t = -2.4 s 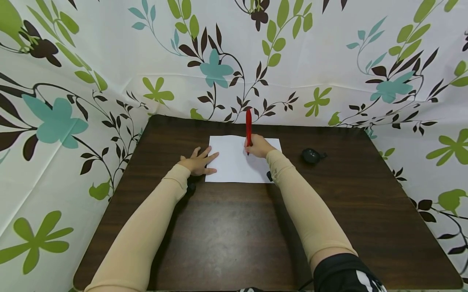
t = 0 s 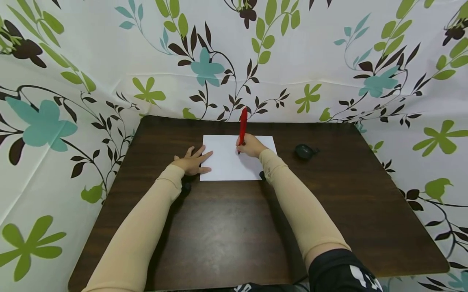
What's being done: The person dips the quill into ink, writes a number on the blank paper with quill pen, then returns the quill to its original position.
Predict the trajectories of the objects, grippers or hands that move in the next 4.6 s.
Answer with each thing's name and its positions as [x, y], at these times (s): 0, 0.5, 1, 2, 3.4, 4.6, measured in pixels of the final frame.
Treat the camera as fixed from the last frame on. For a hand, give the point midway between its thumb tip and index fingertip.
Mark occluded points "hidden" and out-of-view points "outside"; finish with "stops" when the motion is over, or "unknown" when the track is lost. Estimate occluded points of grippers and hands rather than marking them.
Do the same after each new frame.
red feather quill pen: [242, 130] [277, 118] [289, 121] [279, 140] [278, 154] [306, 157]
right hand: [235, 147] [265, 134] [277, 137] [273, 139] [272, 136] [301, 141]

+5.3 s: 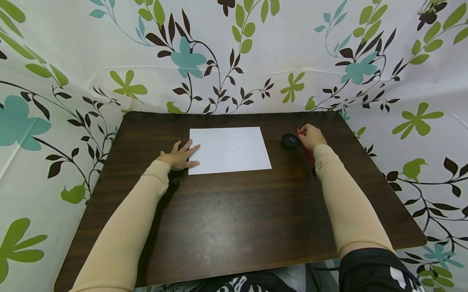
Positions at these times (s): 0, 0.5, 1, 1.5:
right hand: [301, 134] [306, 139] [306, 143] [305, 144]

